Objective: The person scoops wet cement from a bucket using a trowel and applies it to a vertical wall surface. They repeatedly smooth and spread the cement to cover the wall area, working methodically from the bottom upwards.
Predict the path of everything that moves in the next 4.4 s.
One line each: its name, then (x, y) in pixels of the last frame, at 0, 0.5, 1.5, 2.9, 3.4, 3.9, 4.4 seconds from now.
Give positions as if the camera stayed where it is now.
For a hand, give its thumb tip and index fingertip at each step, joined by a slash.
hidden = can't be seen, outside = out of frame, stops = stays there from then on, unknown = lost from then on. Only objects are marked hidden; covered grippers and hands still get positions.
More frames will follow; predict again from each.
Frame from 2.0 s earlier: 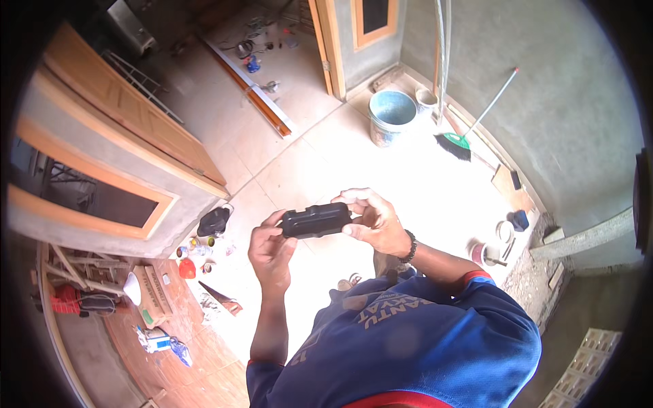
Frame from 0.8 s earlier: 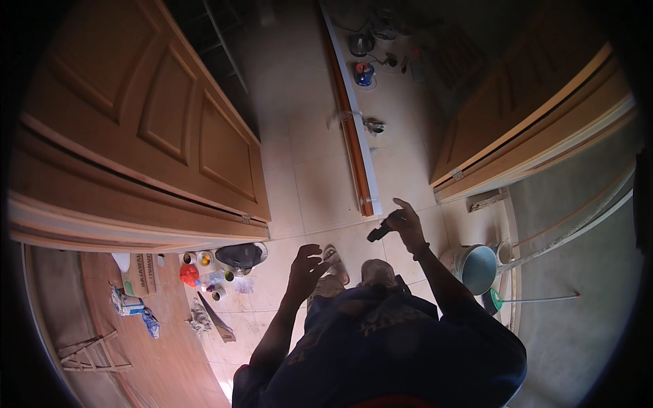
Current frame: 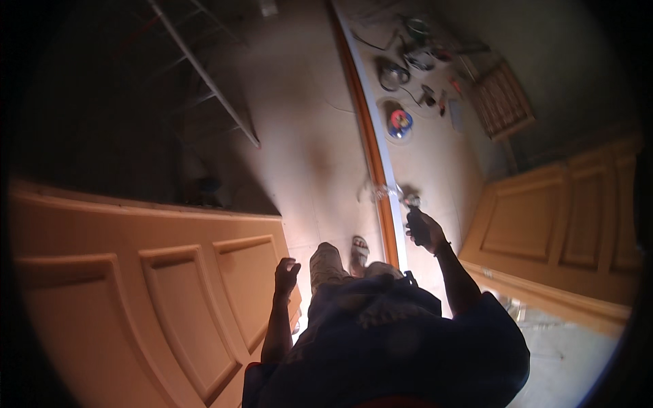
small black handheld device: (416, 224) (393, 161) (306, 44) outside (267, 6) (254, 22) (250, 25)
left hand: (300, 266)/(296, 262) (283, 229)/(283, 232) (302, 176)/(303, 178) (267, 58)/(266, 60) (249, 32)/(251, 36) (276, 9)/(279, 11) (282, 3)/(285, 4)
right hand: (424, 215)/(412, 217) (396, 150)/(391, 153) (307, 36)/(302, 42) outside (264, 6)/(269, 4) (254, 23)/(253, 20) (252, 26)/(251, 22)

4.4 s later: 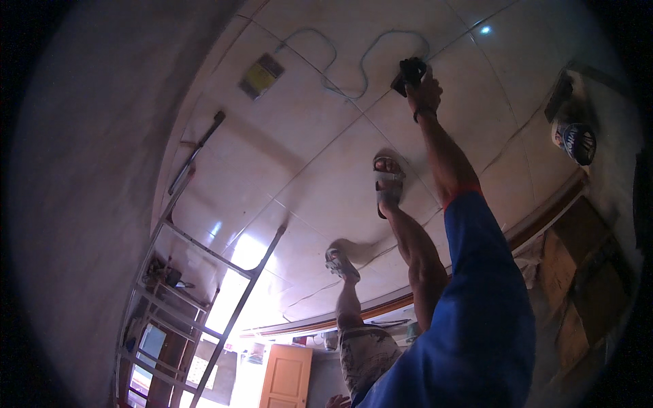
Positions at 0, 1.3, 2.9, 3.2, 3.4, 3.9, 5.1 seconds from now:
left hand: (337, 375)/(337, 374) (304, 357)/(306, 354) (237, 361)/(237, 360) (231, 360)/(232, 358) (227, 362)/(227, 361) (210, 355)/(211, 354) (181, 348)/(181, 348)
right hand: (408, 88)/(429, 69) (266, 311)/(267, 307) (191, 349)/(192, 348) (190, 341)/(191, 340) (191, 336)/(191, 333) (175, 342)/(175, 342) (157, 337)/(158, 336)

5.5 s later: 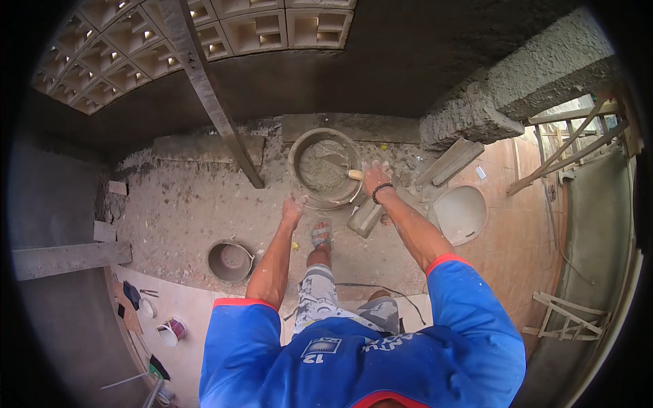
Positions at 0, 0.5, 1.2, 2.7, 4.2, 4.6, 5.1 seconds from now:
wooden-handled trowel: (345, 170) (368, 150) (347, 167) (464, 198) hidden hidden (549, 95)
cement bucket with white handle: (325, 166) (332, 160) (337, 156) (452, 176) (447, 161) (444, 166) (484, 135)
left hand: (306, 198)/(295, 193) (312, 182)/(302, 168) (326, 181)/(313, 167) (415, 187)/(405, 161) (417, 179)/(399, 154) (413, 184)/(396, 163) (456, 157)/(442, 132)
right hand: (369, 183)/(367, 172) (373, 164)/(373, 160) (358, 181)/(358, 181) (470, 211)/(470, 206) unknown

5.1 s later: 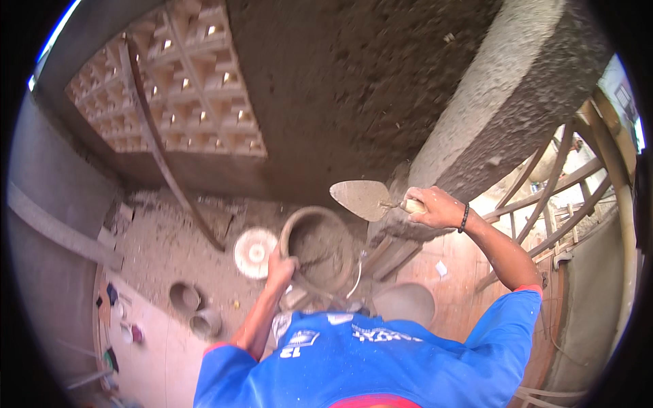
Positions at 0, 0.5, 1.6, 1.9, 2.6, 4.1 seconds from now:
wooden-handled trowel: (377, 203) (343, 252) outside hidden outside outside
cement bucket with white handle: (318, 248) (321, 241) (308, 246) (294, 254) (300, 257) (266, 262)
left hand: (295, 264)/(292, 242) (297, 256)/(294, 226) (287, 258)/(280, 236) (278, 269)/(266, 251) (281, 271)/(270, 251) (249, 273)/(242, 256)
right hand: (413, 213)/(410, 198) (362, 259)/(359, 249) outside unknown

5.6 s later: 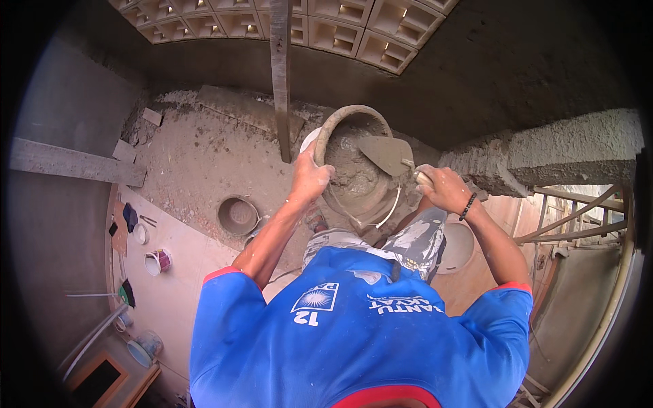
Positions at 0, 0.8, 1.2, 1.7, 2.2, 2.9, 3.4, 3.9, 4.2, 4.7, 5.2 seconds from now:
wooden-handled trowel: (399, 160) (333, 166) (355, 155) (406, 137) (565, 137) hidden hidden hidden hidden hidden hidden
cement bucket with white handle: (356, 163) (321, 150) (340, 138) (354, 123) (345, 124) (357, 103) (404, 68) (433, 61) (429, 53) (427, 45) (456, 44)
left hand: (328, 171)/(326, 135) (291, 163)/(291, 133) (306, 148)/(309, 121) (320, 128)/(325, 100) (316, 122)/(321, 99) (333, 94)/(337, 81) (383, 56)/(386, 45) (400, 40)/(406, 30) (393, 32)/(398, 19) (393, 24)/(398, 14) (424, 17)/(427, 9)
right hand: (421, 188)/(419, 172) (345, 190)/(343, 181) (359, 183)/(362, 168) (405, 170)/(404, 156) (555, 140)/(553, 135) unknown

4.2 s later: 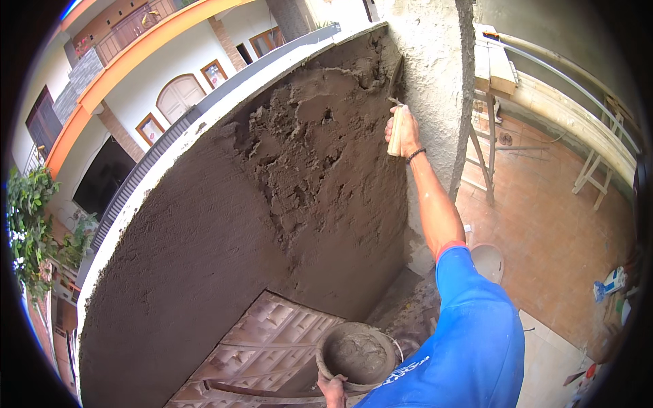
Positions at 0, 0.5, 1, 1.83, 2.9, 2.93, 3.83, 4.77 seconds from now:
wooden-handled trowel: (395, 94) (384, 97) (412, 113) (401, 99) (387, 83) (382, 87) (417, 285) (409, 223)
cement bucket with white handle: (357, 356) (353, 358) (358, 348) (364, 348) (363, 349) (362, 349) (380, 306) (373, 315)
left hand: (344, 378)/(331, 364) (341, 379)/(328, 365) (342, 370)/(330, 354) (349, 367)/(338, 354) (349, 371)/(337, 356) (349, 370)/(337, 356) (362, 328)/(354, 306) (355, 336)/(347, 318)
right hand: (406, 106)/(392, 113) (393, 113)/(386, 124) (425, 125)/(415, 133) (413, 105)/(404, 119) (401, 92)/(398, 108) (398, 95)/(395, 110) (436, 293)/(435, 287) (423, 250)/(414, 242)

